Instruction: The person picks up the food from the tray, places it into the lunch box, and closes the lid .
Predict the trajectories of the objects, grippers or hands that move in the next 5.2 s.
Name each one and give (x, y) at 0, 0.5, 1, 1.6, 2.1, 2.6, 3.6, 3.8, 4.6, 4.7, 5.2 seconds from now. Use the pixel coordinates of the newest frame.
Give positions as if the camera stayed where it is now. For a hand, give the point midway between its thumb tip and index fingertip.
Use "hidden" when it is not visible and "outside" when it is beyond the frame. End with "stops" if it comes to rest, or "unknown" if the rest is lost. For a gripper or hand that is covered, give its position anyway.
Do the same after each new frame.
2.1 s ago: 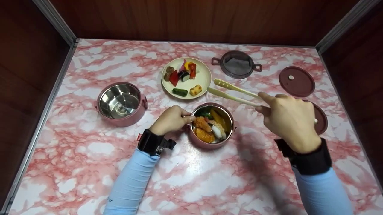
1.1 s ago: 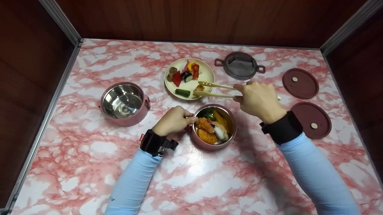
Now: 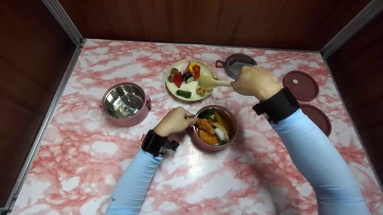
pale yellow tongs: (221, 83) (215, 84) (217, 82) (244, 115) (238, 122) (237, 125) (237, 124) (238, 123) (239, 114) (239, 110) (243, 87)
yellow grilled food block: (202, 91) (197, 90) (195, 85) hidden hidden hidden hidden (215, 141) stops
right hand: (242, 85) (232, 85) (234, 84) (266, 104) (255, 111) (257, 117) (256, 114) (258, 113) (259, 106) (260, 102) (264, 91)

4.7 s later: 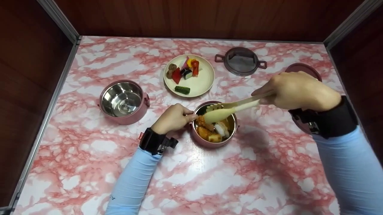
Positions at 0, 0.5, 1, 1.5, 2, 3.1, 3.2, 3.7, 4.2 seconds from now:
pale yellow tongs: (238, 106) (242, 82) (240, 82) (241, 83) (240, 84) (239, 86) (239, 86) (228, 81) (211, 70)
pink steel-lined lunch box bowl: (123, 102) (123, 102) (123, 102) (123, 102) (124, 101) (132, 103) (139, 105) (160, 109) (169, 110)
left hand: (199, 118) (199, 118) (200, 117) (160, 88) (103, 87) (115, 97) (122, 97) (145, 99) (154, 99)
right hand: (259, 98) (264, 86) (258, 88) (259, 89) (257, 90) (256, 91) (256, 91) (245, 84) (223, 67)

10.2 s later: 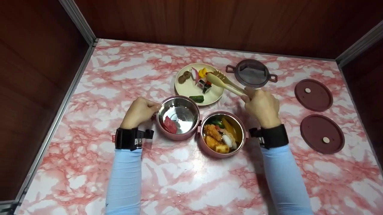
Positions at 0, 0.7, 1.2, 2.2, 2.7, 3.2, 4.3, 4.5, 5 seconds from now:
pale yellow tongs: (231, 86) (233, 87) (222, 97) (197, 119) (223, 93) (234, 92) (235, 98) (236, 95) (237, 95)
red-orange food strip: (208, 81) (213, 76) (192, 86) (171, 115) stops
sushi roll with green center: (206, 88) (206, 88) (206, 88) (206, 88) (206, 88) (206, 88) (211, 94) stops
right hand: (245, 93) (248, 93) (240, 100) (215, 122) (243, 100) (249, 97) (250, 101) stops

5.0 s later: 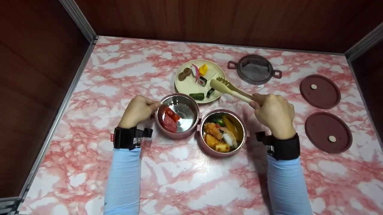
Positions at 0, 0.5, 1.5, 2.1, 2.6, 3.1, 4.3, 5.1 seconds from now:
pale yellow tongs: (238, 93) (237, 99) (217, 107) (199, 106) (203, 105) (193, 107) (213, 84) (224, 96)
sushi roll with green center: (211, 93) (210, 93) (191, 102) (182, 115) (182, 114) (172, 106) (179, 109) (179, 109)
sushi roll with red center: (202, 81) (202, 81) (202, 81) (202, 81) (202, 81) (202, 81) hidden (197, 88)
right hand: (253, 98) (253, 102) (237, 107) (216, 109) (222, 108) (217, 107) (231, 88) (240, 98)

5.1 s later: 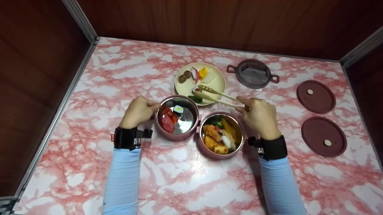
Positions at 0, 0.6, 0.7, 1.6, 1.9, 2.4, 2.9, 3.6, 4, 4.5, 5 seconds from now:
pale yellow tongs: (223, 99) (222, 97) (222, 97) (221, 98) (223, 100) (224, 98) (220, 97) (219, 94) (214, 90) (220, 96) (207, 112)
sushi roll with red center: (197, 90) (196, 91) (196, 91) (196, 91) (195, 93) (193, 87) (193, 87) (193, 87) (193, 87) (189, 93) (183, 115)
right hand: (239, 101) (237, 101) (237, 100) (236, 102) (238, 103) (237, 101) (234, 101) (234, 97) (231, 93) (237, 96) (229, 110)

